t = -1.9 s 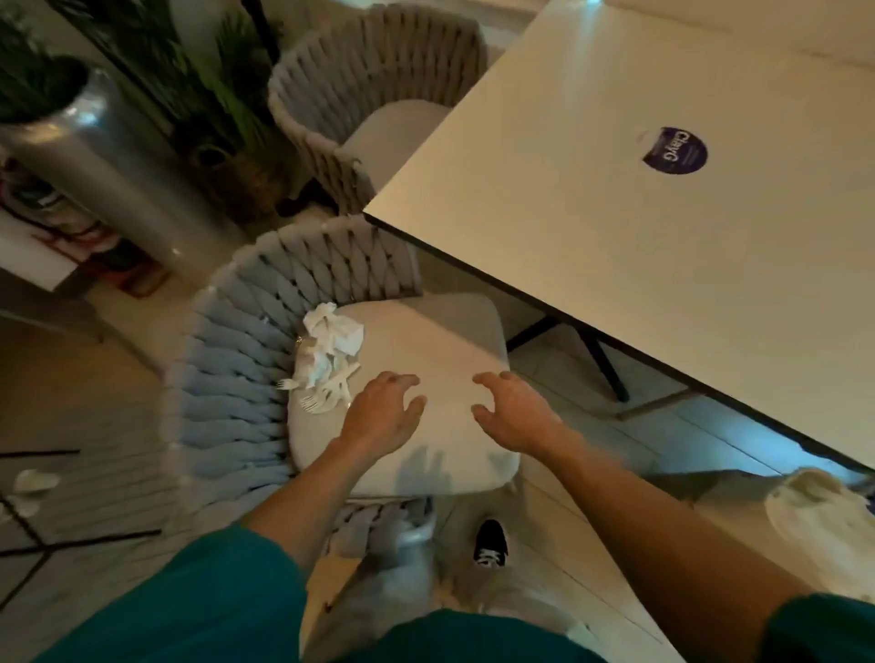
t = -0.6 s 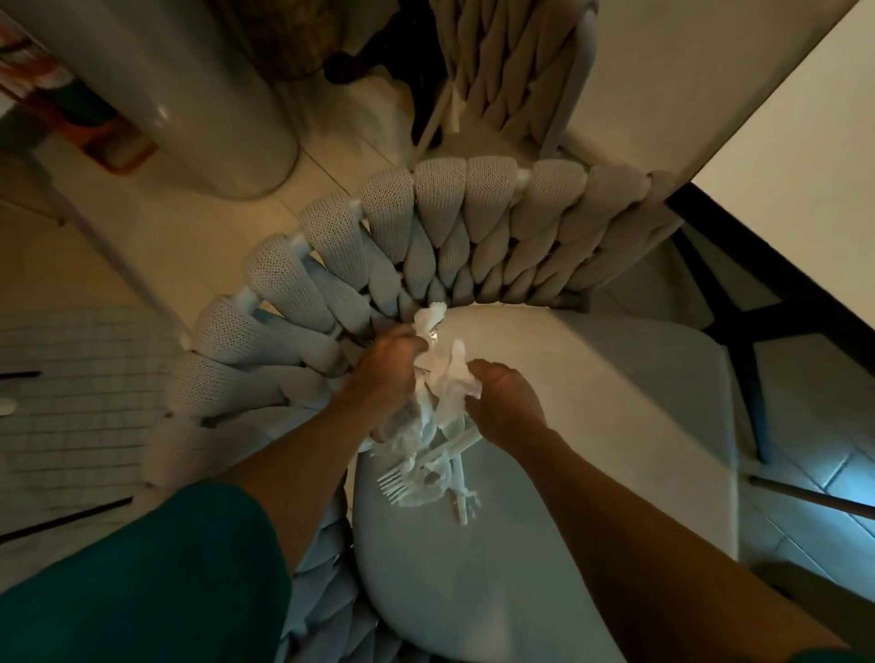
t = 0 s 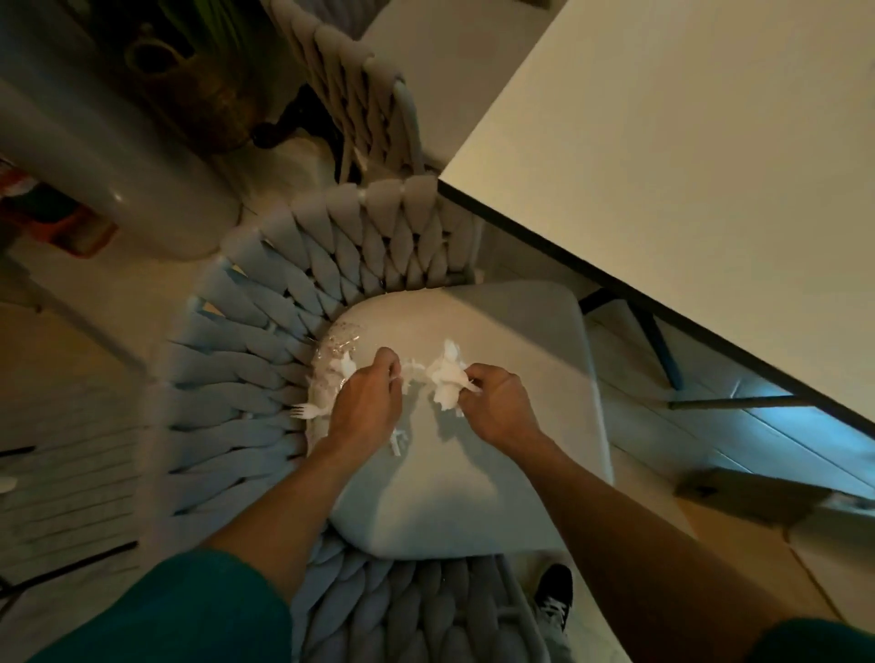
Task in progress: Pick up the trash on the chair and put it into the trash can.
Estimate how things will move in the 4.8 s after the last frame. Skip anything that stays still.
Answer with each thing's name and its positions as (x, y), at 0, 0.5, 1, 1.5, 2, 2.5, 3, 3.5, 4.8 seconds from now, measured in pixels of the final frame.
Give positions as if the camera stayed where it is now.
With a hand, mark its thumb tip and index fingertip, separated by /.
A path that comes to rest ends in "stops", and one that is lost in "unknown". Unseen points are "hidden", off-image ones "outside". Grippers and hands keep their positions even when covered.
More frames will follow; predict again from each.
small crumpled white tissue: (412, 372) (707, 573) outside outside outside hidden hidden hidden hidden
crumpled white napkin: (447, 375) (746, 550) outside outside outside outside outside hidden hidden
left hand: (395, 375)/(395, 374) (630, 533)/(639, 552) outside outside outside outside outside outside (458, 558)/(449, 511)
right hand: (464, 394)/(455, 387) (737, 553)/(734, 534) outside outside outside outside outside outside (597, 537)/(577, 492)

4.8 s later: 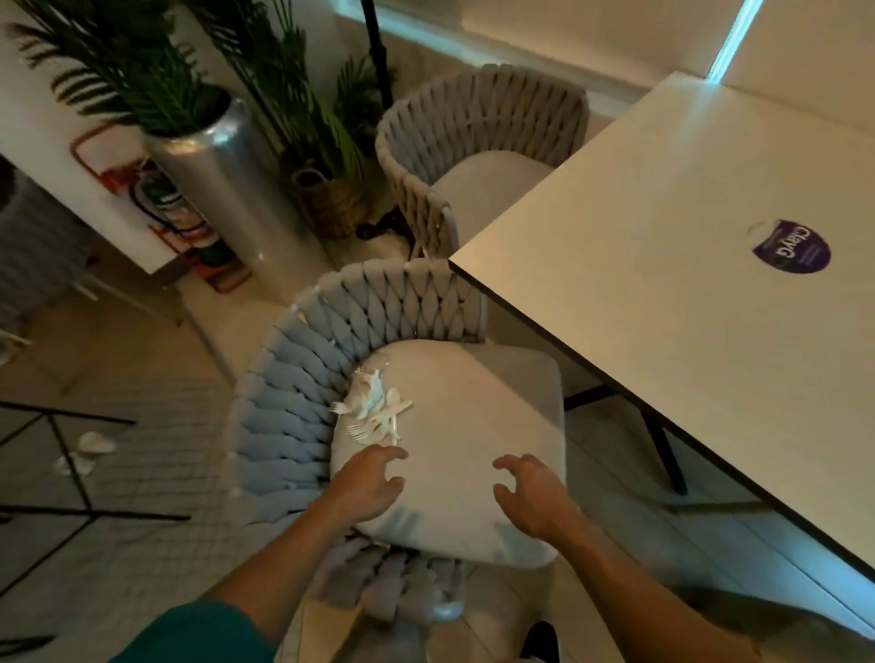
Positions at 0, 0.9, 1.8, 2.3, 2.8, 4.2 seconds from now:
clear plastic wrapper: (364, 380) (372, 366) (443, 432) (584, 527) outside outside
crumpled white tissue: (370, 394) (370, 394) (468, 445) (662, 574) outside outside
left hand: (404, 481)/(408, 457) (353, 392)/(365, 382) (416, 457)/(424, 443) (563, 545)/(576, 541) outside outside
right hand: (495, 482)/(494, 460) (366, 412)/(366, 391) (474, 455)/(473, 455) (686, 605)/(702, 580) outside outside

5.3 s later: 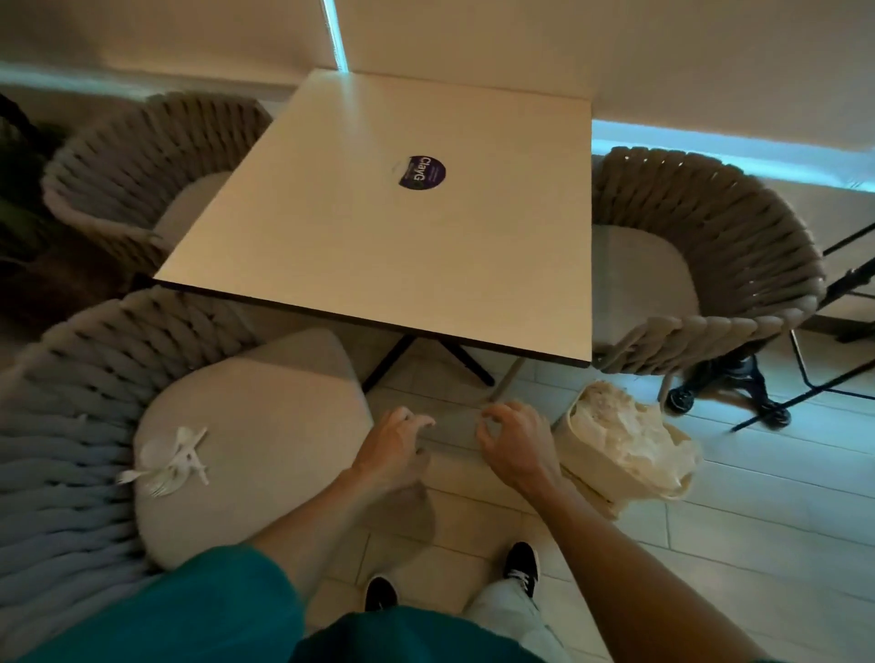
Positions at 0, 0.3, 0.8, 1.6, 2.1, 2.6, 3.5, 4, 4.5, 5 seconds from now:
round white plastic lid: (155, 455) (155, 455) (155, 455) (155, 455) (166, 449) (187, 438) (486, 414) (613, 415) (611, 416) hidden
thin white paper strip: hidden hidden hidden (141, 463) (141, 463) (229, 427) (528, 406) (674, 414) hidden hidden
left hand: (428, 445)/(434, 416) (335, 442)/(339, 414) (194, 488)/(191, 462) (134, 481)/(143, 466) (148, 466)/(161, 451) (186, 450)/(189, 438) (473, 416)/(476, 409) (604, 430)/(604, 404) (600, 436)/(601, 398) (498, 435)/(496, 394)
right hand: (478, 419)/(479, 417) (387, 420)/(386, 414) (249, 437)/(247, 427) (172, 487)/(167, 472) (189, 483)/(193, 470) (258, 456)/(264, 442) (539, 427)/(539, 419) (673, 437)/(672, 437) (647, 444)/(655, 431) (515, 434)/(521, 418)

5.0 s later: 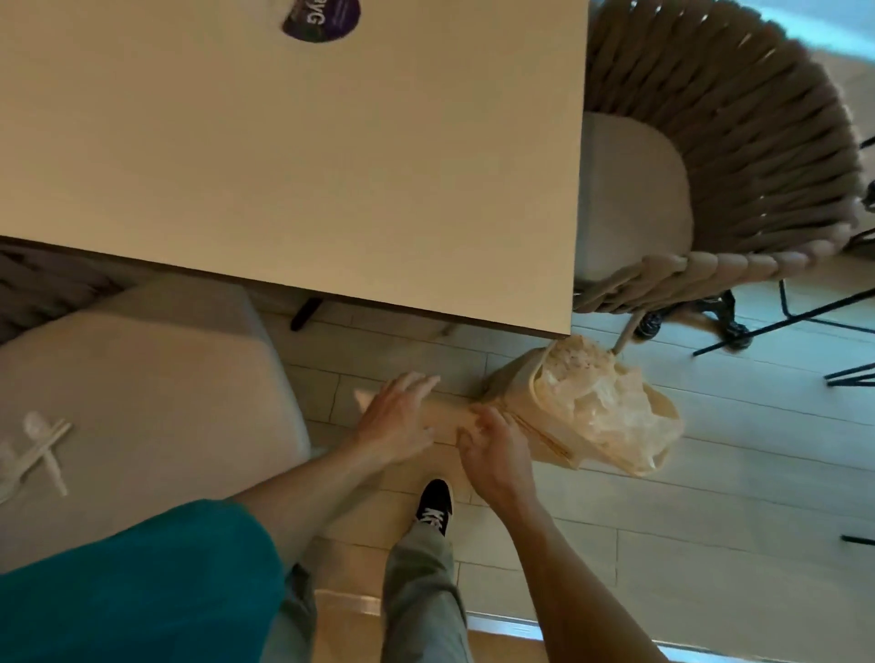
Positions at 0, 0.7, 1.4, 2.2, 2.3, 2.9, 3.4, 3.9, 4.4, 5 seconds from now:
pair of white plastic forks: (30, 458) (30, 458) (9, 482) (32, 478) (43, 483) (236, 470) (606, 432) (622, 404) hidden hidden
left hand: (437, 425)/(437, 368) (61, 521)/(56, 475) outside outside (1, 485)/(0, 486) (208, 491)/(204, 505) (444, 437)/(453, 437) (518, 407)/(520, 405) (468, 402)/(467, 399) (188, 495)/(194, 493)
right hand: (459, 428)/(468, 401) (85, 491)/(107, 437) outside outside outside (220, 484)/(201, 496) (608, 451)/(602, 436) (638, 420)/(633, 399) (574, 401)/(568, 388) (273, 466)/(277, 438)

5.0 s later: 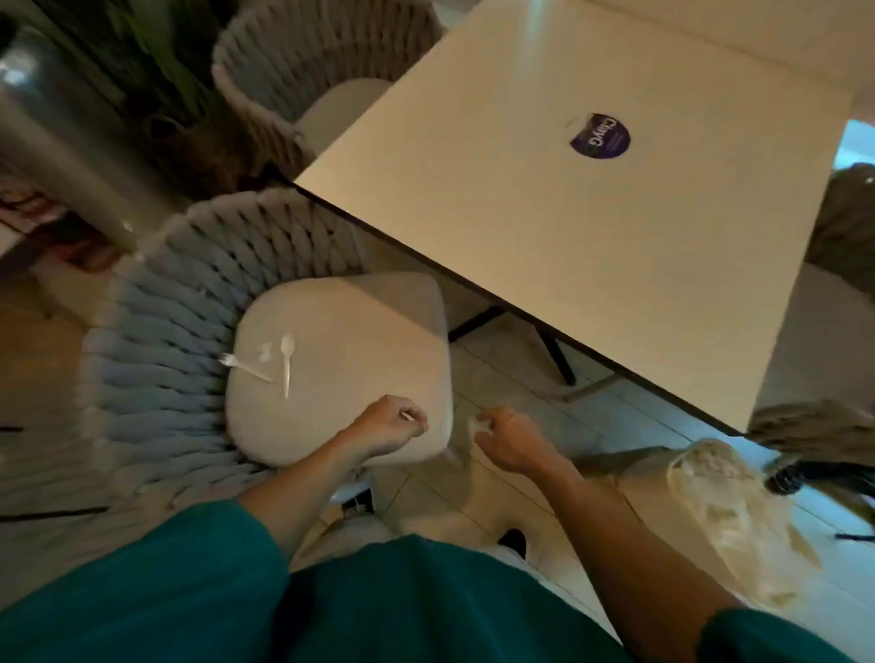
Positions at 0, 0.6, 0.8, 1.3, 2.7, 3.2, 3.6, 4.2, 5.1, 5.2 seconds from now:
white plastic fork: (243, 366) (243, 366) (243, 366) (241, 368) (446, 399) (708, 494) (770, 526) hidden hidden hidden
white plastic spoon: (287, 361) (287, 361) (287, 361) (285, 354) (460, 402) (726, 496) (788, 528) (775, 530) hidden hidden
left hand: (429, 423)/(429, 424) (240, 406)/(240, 392) (236, 394)/(235, 383) (244, 365)/(242, 359) (448, 408)/(456, 404) (659, 492)/(668, 474) (665, 495)/(682, 480) (617, 480)/(627, 463) (327, 388)/(333, 378) (300, 382)/(304, 374)
right hand: (478, 431)/(478, 415) (274, 381)/(278, 357) (260, 372)/(264, 353) (270, 380)/(268, 368) (433, 426)/(429, 407) (705, 525)/(694, 522) (771, 540)/(773, 531) (687, 485)/(686, 470) (363, 396)/(370, 380) (335, 395)/(342, 378)

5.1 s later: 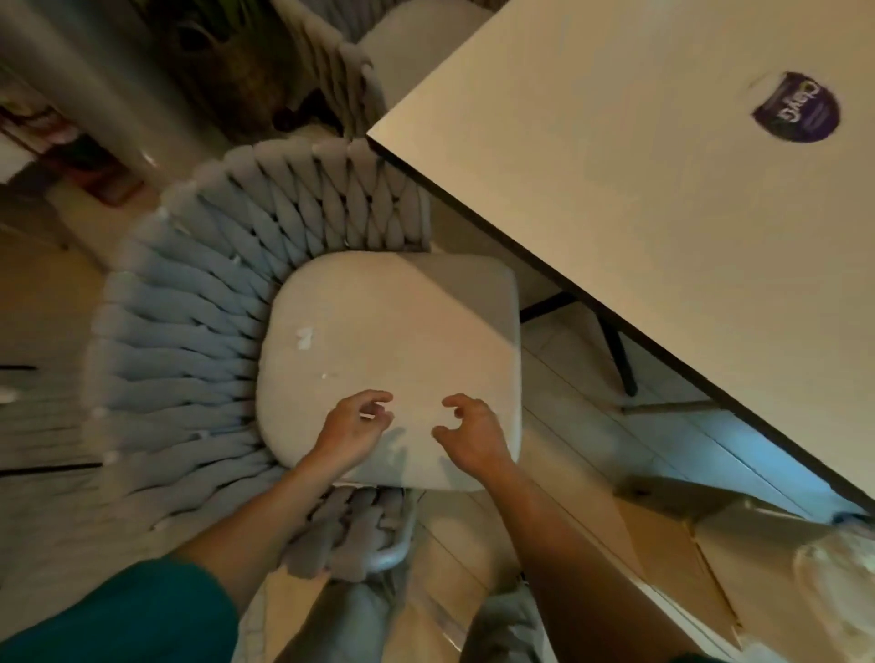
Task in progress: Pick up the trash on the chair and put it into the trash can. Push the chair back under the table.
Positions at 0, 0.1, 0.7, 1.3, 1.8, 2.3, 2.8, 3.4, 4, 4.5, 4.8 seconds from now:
small white paper scrap: (304, 338) (304, 338) (302, 337) (308, 361) (410, 420) (715, 580) outside hidden hidden hidden hidden
left hand: (390, 413)/(397, 400) (355, 397)/(359, 385) (296, 349)/(299, 334) (311, 361)/(309, 365) (409, 429)/(404, 428) (733, 589)/(727, 596) outside outside (800, 613)/(802, 616) (623, 578)/(627, 573) (551, 584)/(554, 576)
right hand: (433, 427)/(441, 403) (397, 419)/(404, 395) (323, 382)/(331, 360) (349, 387)/(342, 387) (427, 427)/(428, 415) (723, 565)/(700, 549) outside outside outside/(868, 593) (655, 557)/(647, 514) (542, 565)/(543, 518)

